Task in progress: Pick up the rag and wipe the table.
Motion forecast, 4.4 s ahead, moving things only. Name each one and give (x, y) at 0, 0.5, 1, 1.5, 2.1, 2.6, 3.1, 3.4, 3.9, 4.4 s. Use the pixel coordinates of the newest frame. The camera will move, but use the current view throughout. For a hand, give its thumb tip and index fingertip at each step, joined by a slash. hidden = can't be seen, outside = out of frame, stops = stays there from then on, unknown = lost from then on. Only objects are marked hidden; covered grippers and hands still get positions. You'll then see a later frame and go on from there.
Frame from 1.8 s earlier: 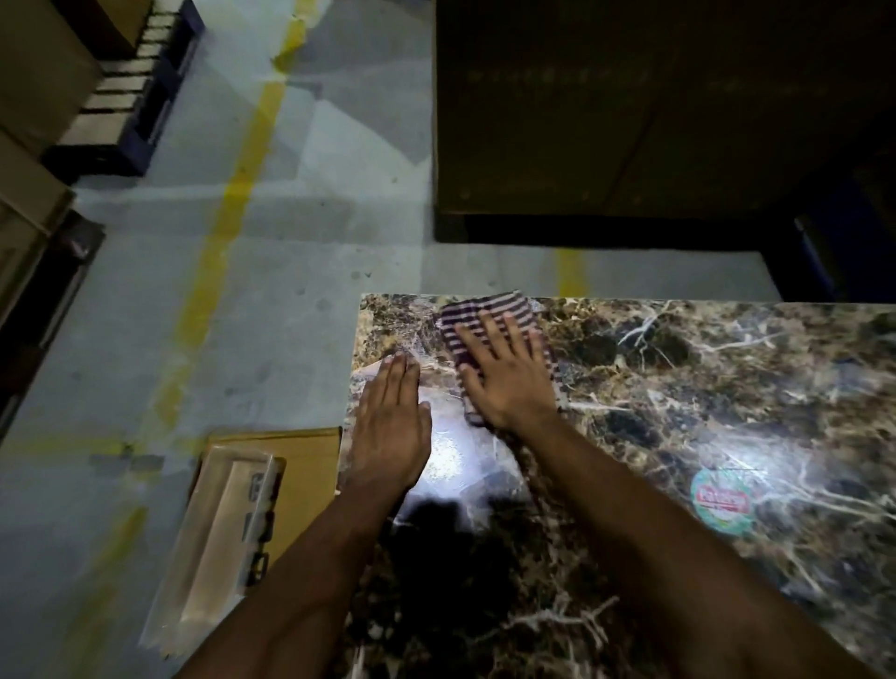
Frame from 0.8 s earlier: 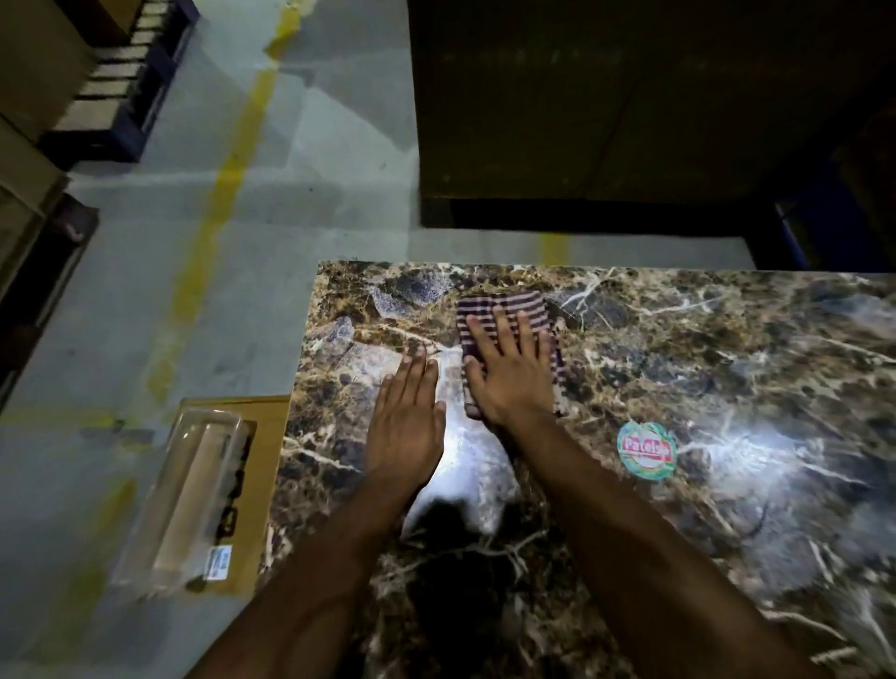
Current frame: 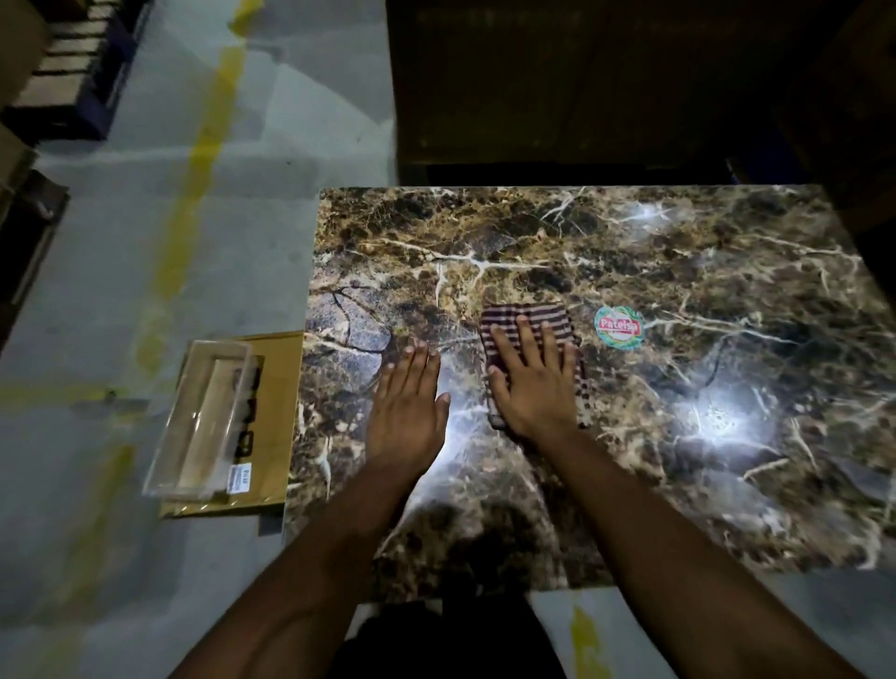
purple and white checkered rag: (533, 363) (509, 455) (528, 525) (587, 470) (576, 341) (561, 280) (590, 225) (598, 228) (655, 281) (664, 363)
left hand: (444, 391)/(430, 351) (447, 456)/(435, 410) (446, 479)/(441, 432) (485, 440)/(477, 396) (508, 345)/(496, 313) (507, 267)/(495, 239) (524, 234)/(512, 207) (545, 228)/(534, 200) (569, 280)/(558, 251) (582, 372)/(571, 335)
right hand: (498, 368)/(504, 329) (466, 462)/(474, 413) (483, 541)/(489, 484) (550, 477)/(554, 428) (537, 345)/(543, 307) (531, 293)/(523, 263) (563, 231)/(560, 203) (570, 238)/(564, 207) (621, 289)/(618, 256) (629, 365)/(630, 327)

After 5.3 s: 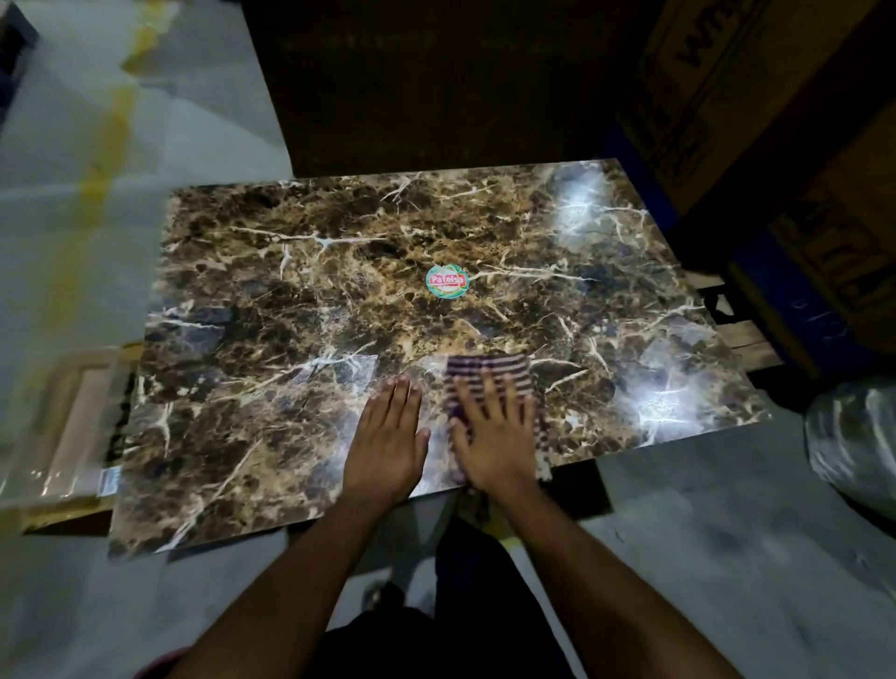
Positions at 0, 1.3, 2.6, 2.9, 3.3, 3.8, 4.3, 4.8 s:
purple and white checkered rag: (496, 416) (507, 279) (531, 207) (545, 231) (569, 278) (600, 344) (621, 380) (621, 305)
left hand: (424, 427)/(411, 390) (465, 275)/(450, 247) (496, 222)/(485, 200) (502, 254)/(490, 231) (524, 304)/(509, 280) (542, 363)/(528, 330) (571, 385)/(557, 353) (566, 296)/(550, 272)
right hand: (455, 420)/(462, 378) (480, 285)/(474, 259) (507, 215)/(501, 191) (518, 240)/(515, 214) (538, 282)/(538, 256) (566, 348)/(567, 316) (589, 392)/(588, 353) (596, 321)/(588, 290)

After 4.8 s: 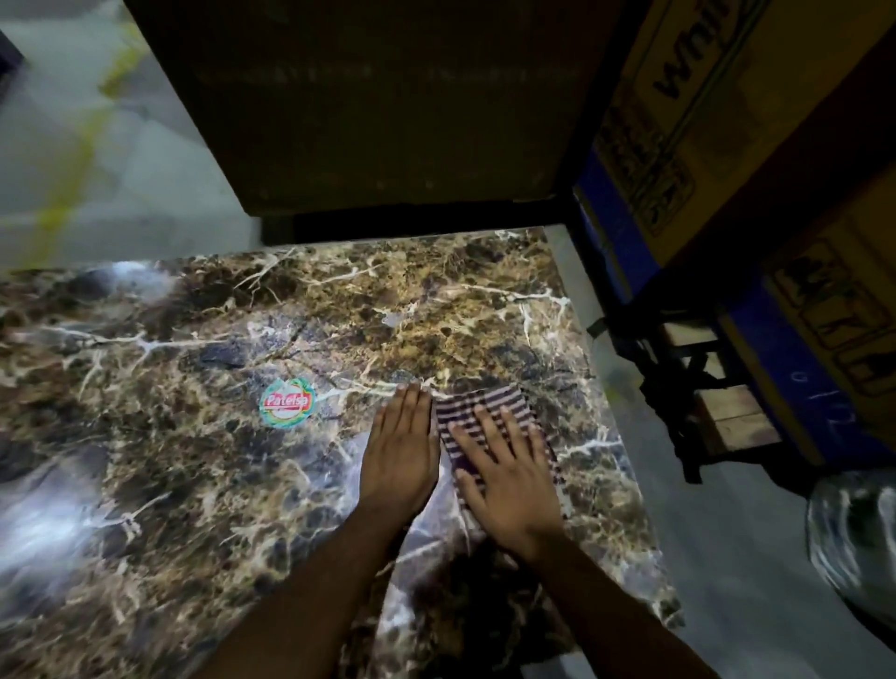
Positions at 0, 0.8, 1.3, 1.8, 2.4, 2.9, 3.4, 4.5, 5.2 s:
purple and white checkered rag: (497, 448) (471, 297) (524, 280) (567, 371) (549, 560) (614, 478) (552, 298) (231, 278) (32, 315)
left hand: (432, 429)/(422, 390) (433, 319)/(421, 290) (467, 293)/(456, 264) (474, 389)/(465, 356) (487, 547)/(472, 497) (508, 500)/(497, 454) (509, 323)/(500, 294) (184, 323)/(171, 299) (8, 379)/outside
right hand: (461, 470)/(458, 423) (441, 308)/(436, 276) (497, 288)/(493, 261) (536, 379)/(532, 345) (508, 577)/(503, 521) (574, 477)/(577, 430) (523, 295)/(527, 269) (191, 286)/(194, 254) outside

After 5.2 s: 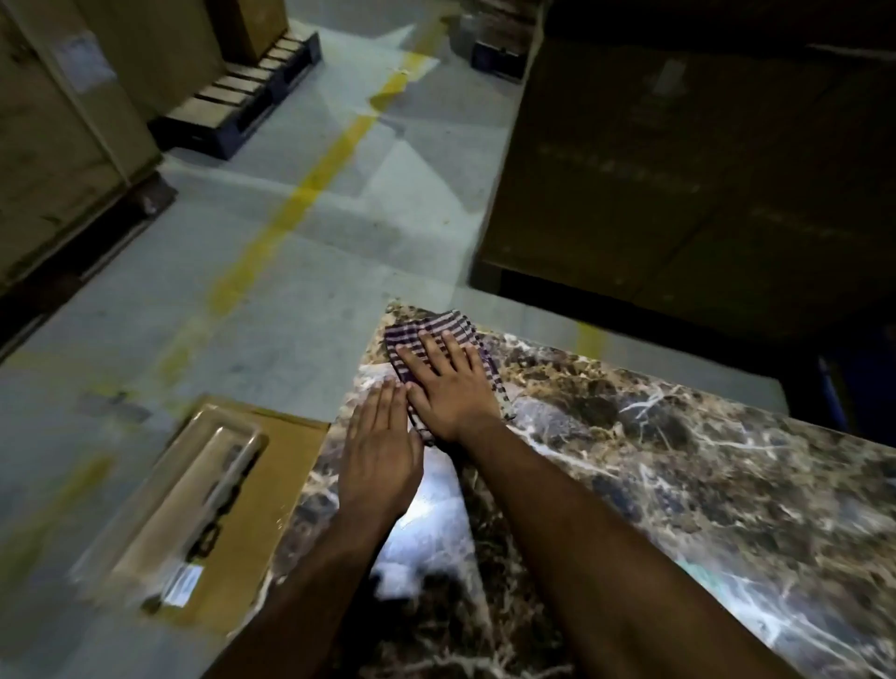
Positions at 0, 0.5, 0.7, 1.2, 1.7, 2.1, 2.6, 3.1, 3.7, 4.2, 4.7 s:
purple and white checkered rag: (444, 370) (316, 588) outside outside outside outside outside outside hidden hidden hidden
left hand: (411, 431)/(394, 389) outside/(253, 647) outside outside outside outside outside outside unknown
right hand: (410, 381)/(404, 347) (263, 649)/(248, 582) outside outside outside outside outside outside unknown

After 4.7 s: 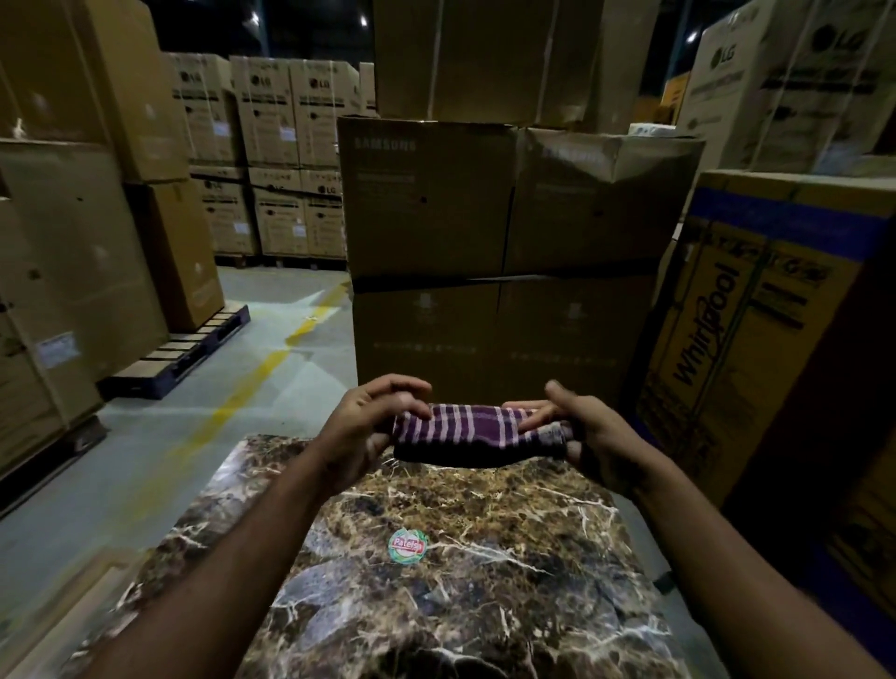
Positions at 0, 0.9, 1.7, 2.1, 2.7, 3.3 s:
purple and white checkered rag: (480, 434) (451, 519) outside (61, 659) (11, 591) (53, 603)
left hand: (409, 408)/(428, 394) (422, 587)/(422, 532) outside outside outside (10, 651)/(14, 645)
right hand: (535, 397)/(517, 430) (483, 471)/(471, 461) (89, 629)/(95, 622) (103, 600)/(132, 576) (73, 560)/(72, 558) (92, 571)/(108, 562)

